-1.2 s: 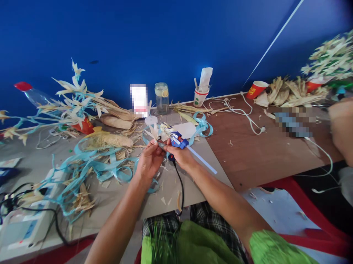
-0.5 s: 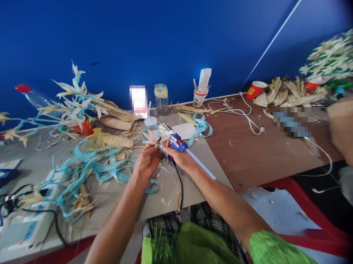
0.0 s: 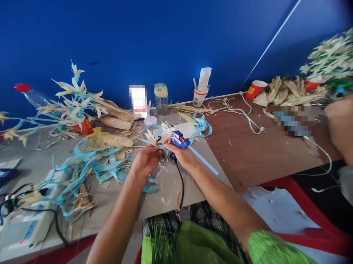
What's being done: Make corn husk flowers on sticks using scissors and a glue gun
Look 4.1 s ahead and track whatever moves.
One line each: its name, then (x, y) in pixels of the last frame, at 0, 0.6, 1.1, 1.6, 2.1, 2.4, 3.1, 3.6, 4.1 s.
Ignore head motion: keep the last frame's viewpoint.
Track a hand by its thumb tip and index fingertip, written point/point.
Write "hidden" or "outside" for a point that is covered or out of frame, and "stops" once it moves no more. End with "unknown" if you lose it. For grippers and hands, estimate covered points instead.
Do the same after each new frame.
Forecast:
blue hot glue gun: (178, 140) (174, 142) (174, 142) (172, 143) (173, 143) (175, 141) (177, 138) (167, 144) (171, 144)
left hand: (158, 149)/(156, 146) (162, 149)/(158, 149) (161, 146)/(158, 147) (163, 145)/(161, 148) (162, 144)/(159, 146) (162, 145)/(159, 148) (162, 146)/(159, 149) (158, 143)/(155, 148) (158, 142)/(155, 145)
right hand: (166, 144)/(169, 144) (165, 147)/(167, 145) (164, 148)/(166, 146) (161, 149)/(165, 147) (161, 147)/(165, 147) (164, 145)/(166, 145) (167, 143)/(170, 142) (161, 151)/(164, 149) (161, 149)/(165, 149)

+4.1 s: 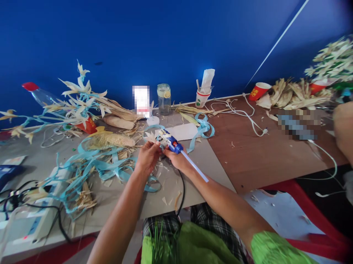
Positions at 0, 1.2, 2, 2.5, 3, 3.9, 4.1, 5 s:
blue hot glue gun: (173, 144) (182, 140) (179, 141) (178, 141) (180, 140) (181, 139) (182, 139) (185, 138)
corn husk flower on a stick: (152, 139) (154, 136) (157, 137) (159, 138) (161, 137) (167, 139) (168, 139) (171, 137)
left hand: (161, 142)/(157, 145) (162, 145)/(155, 142) (164, 147)/(160, 144) (163, 148)/(161, 146) (165, 148)/(158, 143) (168, 150)/(163, 146) (171, 151)/(166, 147) (169, 153)/(167, 144)
right hand: (164, 149)/(167, 150) (169, 142)/(170, 143) (167, 146)/(170, 145) (167, 146)/(170, 145) (167, 146)/(171, 145) (168, 142)/(170, 143) (168, 141)/(171, 142) (171, 141)/(174, 141)

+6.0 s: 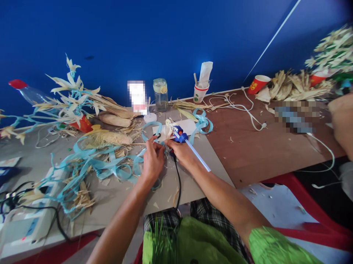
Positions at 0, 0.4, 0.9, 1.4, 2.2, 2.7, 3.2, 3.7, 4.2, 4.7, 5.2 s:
left hand: (165, 148)/(157, 138) (168, 149)/(164, 140) (162, 145)/(153, 136) (167, 149)/(161, 138) (165, 147)/(157, 136) (167, 149)/(160, 138) (169, 151)/(167, 148) (168, 154)/(168, 154) (161, 145)/(156, 141) (165, 151)/(164, 145) (169, 151)/(165, 146)
right hand: (165, 139)/(168, 139) (168, 139)/(171, 140) (168, 140)/(171, 137) (168, 139)/(172, 140) (166, 141)/(169, 139) (166, 139)/(169, 141) (168, 139)/(171, 140) (171, 138)/(169, 139) (172, 133)/(173, 133) (168, 137)/(171, 140) (170, 138)/(168, 139)

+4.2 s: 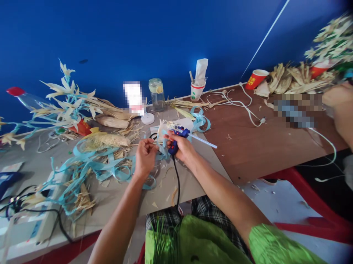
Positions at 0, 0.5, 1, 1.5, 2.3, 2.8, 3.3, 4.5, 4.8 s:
corn husk flower on a stick: (162, 131) (168, 129) (166, 130) (162, 130) (167, 133) (159, 129) (163, 130) (160, 127) (152, 125)
left hand: (158, 145)/(153, 142) (162, 151)/(161, 145) (165, 151)/(162, 146) (157, 148)/(153, 141) (166, 152)/(164, 147) (159, 148)/(152, 143) (165, 149)/(158, 144) (159, 147)/(153, 142) (154, 144)/(147, 141)
right hand: (167, 133)/(169, 133) (164, 137)/(168, 140) (166, 138)/(164, 140) (165, 137)/(167, 135) (168, 138)/(168, 138) (165, 135)/(167, 133) (162, 139)/(167, 140) (166, 134)/(167, 134) (166, 135)/(165, 132)

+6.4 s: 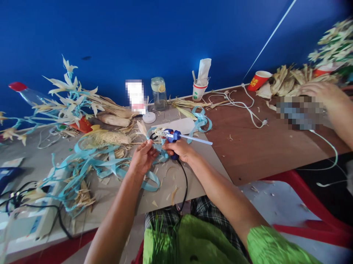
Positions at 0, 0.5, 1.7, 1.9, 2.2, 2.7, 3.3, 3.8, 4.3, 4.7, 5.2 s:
corn husk flower on a stick: (143, 131) (142, 132) (142, 132) (139, 131) (138, 131) (138, 131) (135, 130) (134, 131) (134, 130) (132, 129) (131, 129)
light blue ribbon strip: (153, 178) (151, 176) (150, 174) (149, 173) stops
left hand: (154, 142)/(152, 144) (154, 141)/(150, 145) (152, 142)/(149, 146) (149, 141)/(146, 146) (147, 141)/(145, 147) (147, 141)/(146, 145) (144, 140)/(143, 145) stops
right hand: (161, 146)/(164, 143) (161, 148)/(167, 149) (167, 135)/(167, 140) (164, 141)/(165, 148) (162, 145)/(167, 152) (160, 146)/(167, 152) (160, 149)/(167, 154) (160, 148)/(166, 154) (160, 148)/(166, 153) stops

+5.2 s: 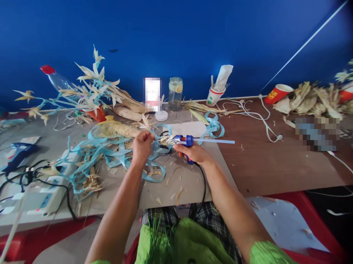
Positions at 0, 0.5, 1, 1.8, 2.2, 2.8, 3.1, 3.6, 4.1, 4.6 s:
blue hot glue gun: (186, 142) (192, 131) (192, 131) (194, 136) stops
corn husk flower on a stick: (146, 124) (151, 125) (154, 126) (162, 130) (165, 131) (166, 132) (163, 132) (165, 132) (158, 133) (159, 130)
left hand: (155, 135)/(154, 140) (160, 136)/(157, 140) (161, 138)/(158, 141) (167, 141)/(163, 145) (168, 143)/(165, 145) (169, 144)/(163, 147) (169, 143)/(161, 145) (170, 142)/(165, 139) (169, 142)/(162, 143) (166, 136)/(165, 140)
right hand: (174, 145)/(178, 152) (184, 135)/(189, 135) (190, 139)/(196, 133) (168, 139)/(165, 143) (168, 147)/(169, 149) (168, 150)/(168, 151) (168, 151)/(168, 151) (168, 150)/(168, 151) (167, 151)/(167, 152) (166, 147)/(165, 149)

